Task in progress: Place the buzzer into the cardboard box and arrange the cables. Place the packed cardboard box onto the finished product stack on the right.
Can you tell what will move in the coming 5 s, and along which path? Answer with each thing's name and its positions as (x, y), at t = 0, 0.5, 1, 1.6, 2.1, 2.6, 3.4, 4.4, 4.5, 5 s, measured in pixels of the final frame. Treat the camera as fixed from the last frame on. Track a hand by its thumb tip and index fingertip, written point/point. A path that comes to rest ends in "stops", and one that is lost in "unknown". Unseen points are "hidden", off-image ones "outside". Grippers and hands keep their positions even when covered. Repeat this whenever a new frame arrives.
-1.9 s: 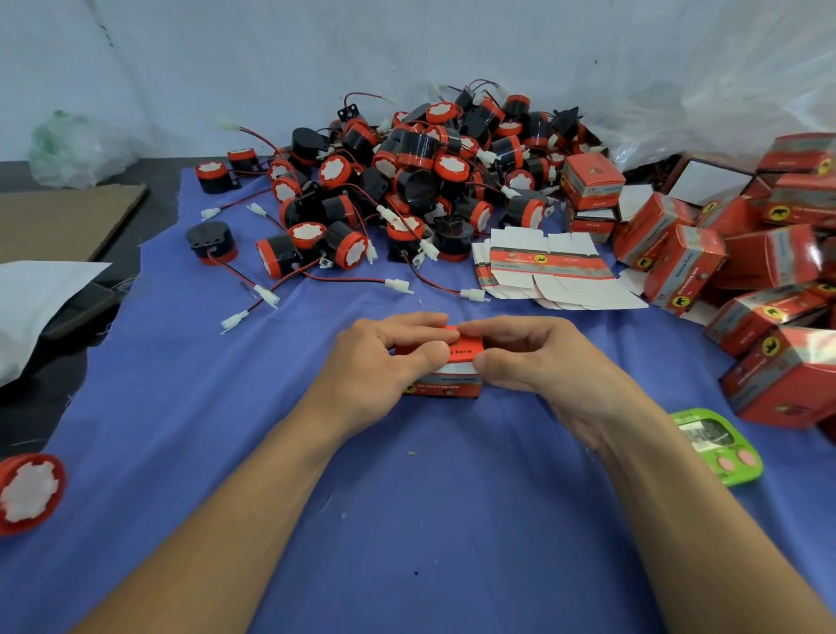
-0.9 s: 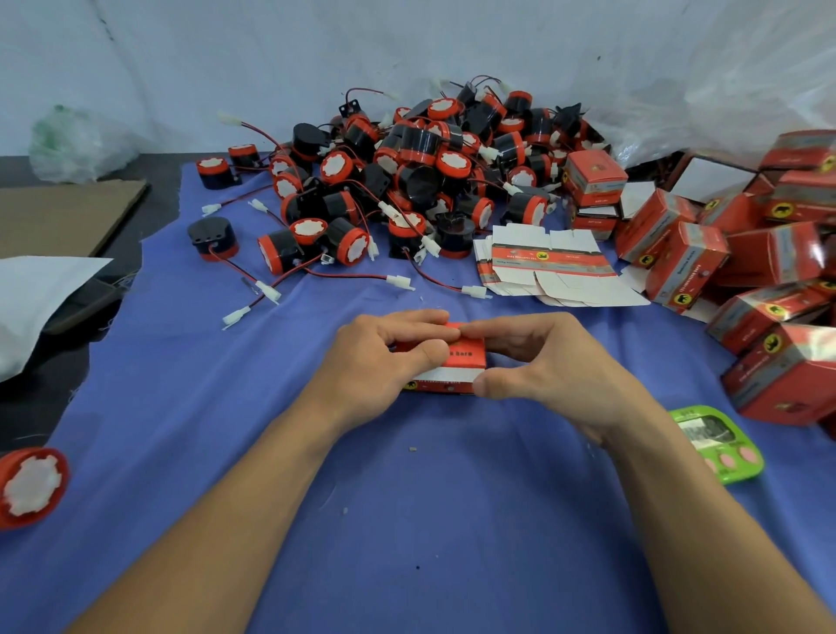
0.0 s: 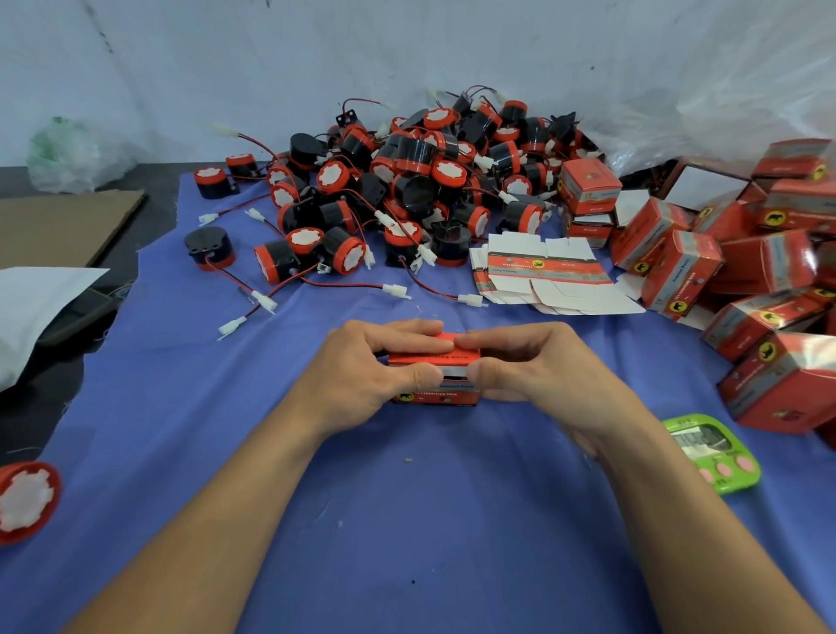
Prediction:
red cardboard box: (439, 370) (438, 370) (436, 370) (440, 369) (437, 368) (440, 370) (450, 364) (453, 376) (453, 379) (547, 325)
left hand: (438, 372)/(448, 339) (439, 371)/(448, 340) (439, 374)/(448, 341) (430, 357)/(451, 342) (426, 365)/(436, 345) (405, 391)/(438, 350) (406, 397)/(419, 355) (464, 411)/(453, 351) (457, 419)/(456, 357) (575, 354)/(546, 286)
right hand: (466, 372)/(459, 341) (467, 363)/(456, 342) (466, 368)/(456, 346) (474, 374)/(461, 355) (479, 370)/(463, 353) (478, 381)/(462, 357) (474, 382)/(475, 341) (454, 417)/(463, 335) (458, 421)/(454, 358) (539, 381)/(543, 314)

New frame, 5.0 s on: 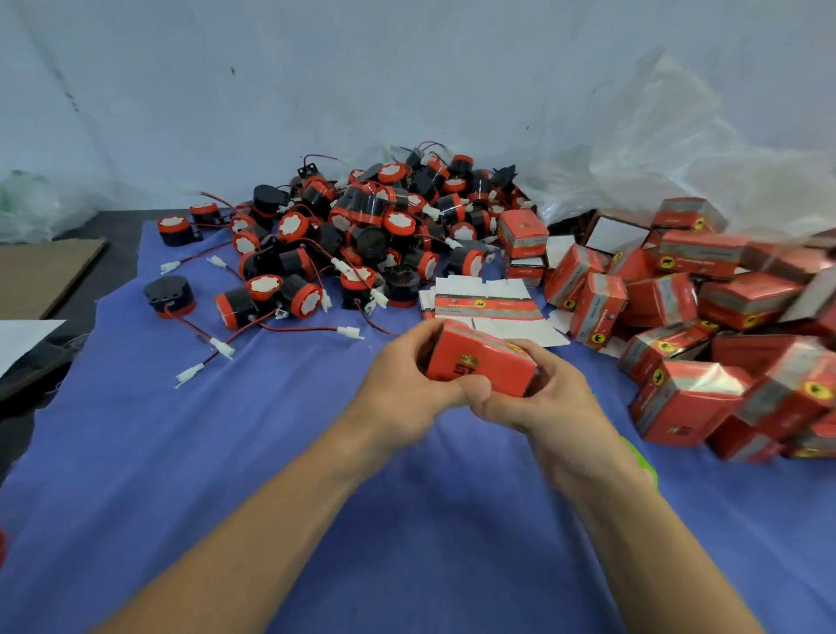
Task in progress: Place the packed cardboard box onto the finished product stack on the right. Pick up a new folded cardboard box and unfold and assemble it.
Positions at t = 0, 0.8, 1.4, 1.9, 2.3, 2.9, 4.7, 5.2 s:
red cardboard box: (481, 361) (738, 211) stops
red cardboard box: (487, 307) (494, 307) (502, 287) (418, 321) (438, 324) (438, 340) (409, 296) (428, 345)
left hand: (496, 387)/(475, 329) (494, 343)/(513, 323) (454, 279)/(419, 242) (399, 339)/(423, 298) (420, 343)/(449, 315) (427, 348)/(454, 333) (384, 279)/(385, 294) (439, 343)/(426, 349)
right hand: (471, 412)/(475, 352) (530, 341)/(518, 329) (545, 318)/(524, 319) (420, 370)/(432, 322) (416, 368)/(443, 315) (432, 354)/(431, 326) (459, 350)/(448, 344) (418, 379)/(428, 321)

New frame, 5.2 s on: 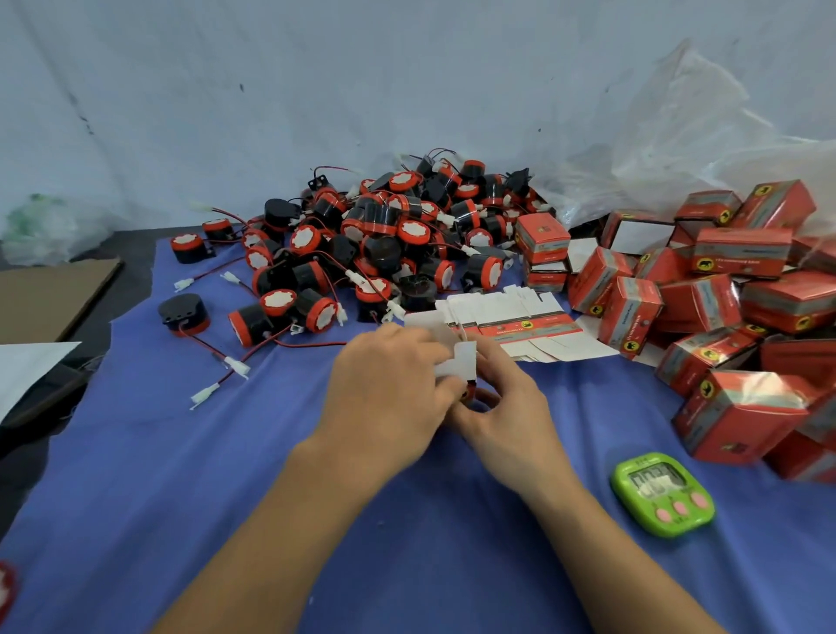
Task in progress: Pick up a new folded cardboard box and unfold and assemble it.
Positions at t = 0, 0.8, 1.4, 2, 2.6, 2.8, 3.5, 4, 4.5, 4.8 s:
red cardboard box: (451, 362) (436, 373) (433, 377) (436, 394) (427, 417) (424, 420) (427, 420) (430, 421) (439, 389) (422, 397)
left hand: (461, 360)/(447, 366) (450, 359)/(406, 286) (434, 362)/(440, 334) (414, 342)/(446, 347) (428, 390)/(440, 378) (406, 386)/(436, 380) (410, 397)/(434, 374) (401, 384)/(438, 367) (411, 355)/(423, 323) (403, 365)/(409, 338)
right hand: (440, 399)/(448, 336) (462, 367)/(458, 339) (465, 366)/(458, 340) (462, 388)/(444, 358) (449, 388)/(430, 377) (451, 391)/(438, 376) (449, 397)/(440, 387) (439, 395)/(434, 384) (447, 405)/(439, 364) (476, 433)/(430, 391)

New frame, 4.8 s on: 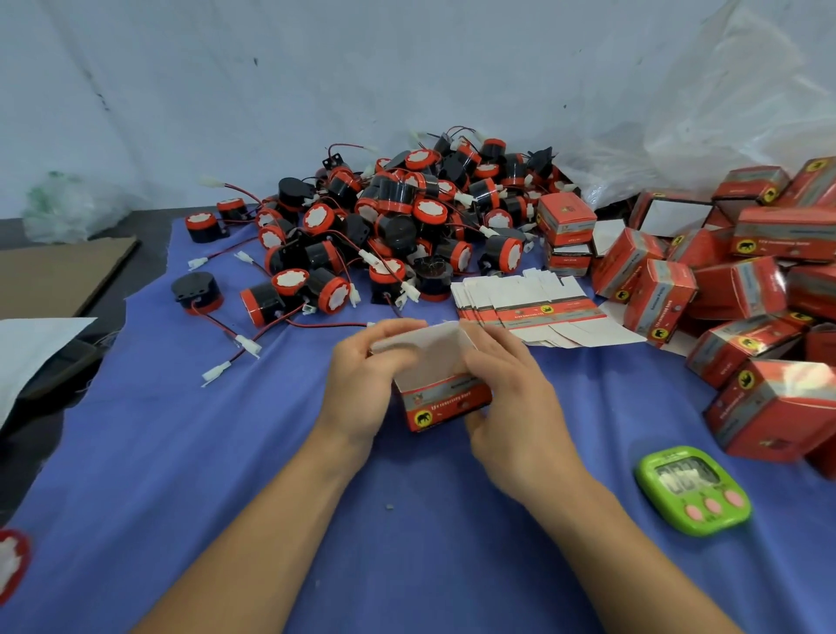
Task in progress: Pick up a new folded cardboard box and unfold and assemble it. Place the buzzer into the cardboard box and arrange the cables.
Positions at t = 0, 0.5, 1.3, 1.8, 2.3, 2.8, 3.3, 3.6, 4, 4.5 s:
red cardboard box: (435, 380) (404, 377) (371, 377) (370, 379) (419, 400) (413, 400) (417, 399) (414, 396) (422, 398) (429, 400)
black and red wired buzzer: (434, 277) (434, 277) (445, 260) (453, 248) (401, 335) (406, 392) (404, 400) (401, 400) (403, 401) (411, 400)
left hand: (416, 347)/(423, 319) (383, 339)/(395, 332) (349, 335)/(354, 325) (352, 337)/(356, 329) (405, 337)/(418, 338) (396, 332)/(418, 332) (402, 332)/(415, 346) (405, 332)/(421, 341) (398, 377)/(407, 323) (419, 389)/(410, 303)
right hand: (491, 419)/(444, 374) (469, 422)/(421, 383) (419, 292)/(424, 255) (452, 259)/(473, 192) (438, 365)/(441, 333) (436, 399)/(424, 368) (457, 391)/(447, 399) (431, 392)/(414, 363) (491, 338)/(492, 346) (462, 337)/(462, 314)

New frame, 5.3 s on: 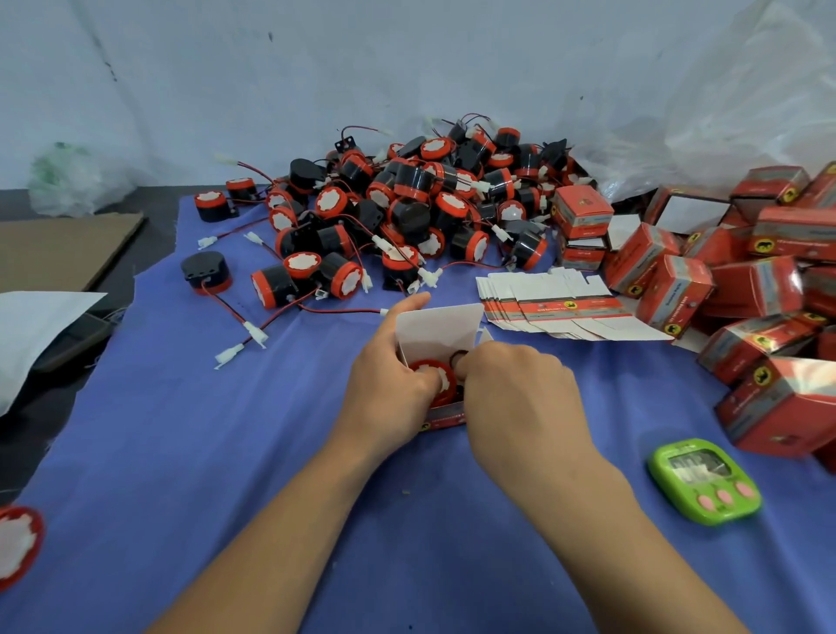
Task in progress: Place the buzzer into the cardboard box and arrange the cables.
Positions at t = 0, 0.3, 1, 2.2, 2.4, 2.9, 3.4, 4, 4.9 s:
left hand: (432, 378)/(436, 298) (436, 374)/(428, 294) (434, 373)/(447, 311) (437, 380)/(445, 312) (436, 379)/(442, 309) (430, 323)/(440, 329) (427, 362)/(451, 322) (425, 383)/(456, 358) (439, 376)/(458, 355)
right hand: (489, 388)/(471, 393) (486, 390)/(484, 396) (491, 365)/(483, 351) (493, 359)/(465, 355) (493, 351)/(480, 319) (464, 391)/(450, 358) (465, 369)/(455, 344) (479, 378)/(445, 351) (468, 374)/(457, 352)

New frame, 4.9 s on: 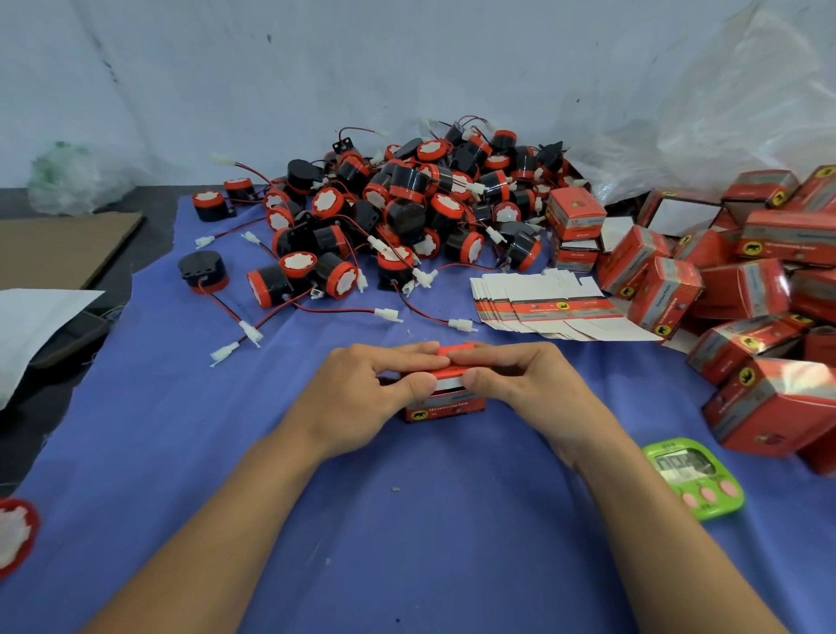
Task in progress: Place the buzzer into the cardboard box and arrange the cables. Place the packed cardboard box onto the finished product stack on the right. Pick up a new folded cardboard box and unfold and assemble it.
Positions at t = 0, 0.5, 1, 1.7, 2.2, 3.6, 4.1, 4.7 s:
red cardboard box: (443, 387) (443, 387) (444, 389) (444, 357) (457, 350) (723, 242) stops
flat red and white carton: (563, 309) (563, 309) (563, 309) (563, 309) (563, 309) (414, 332) (427, 372) (415, 402)
left hand: (430, 375)/(448, 354) (424, 363)/(444, 357) (424, 374)/(448, 362) (439, 395)/(434, 313) (453, 389)/(450, 335) (376, 304)/(418, 314) (382, 329)/(417, 325) (406, 338)/(430, 342)
right hand: (459, 373)/(447, 351) (461, 391)/(450, 357) (463, 369)/(450, 348) (465, 393)/(456, 344) (459, 393)/(453, 348) (450, 378)/(417, 371) (463, 357)/(456, 318) (444, 359)/(431, 330)

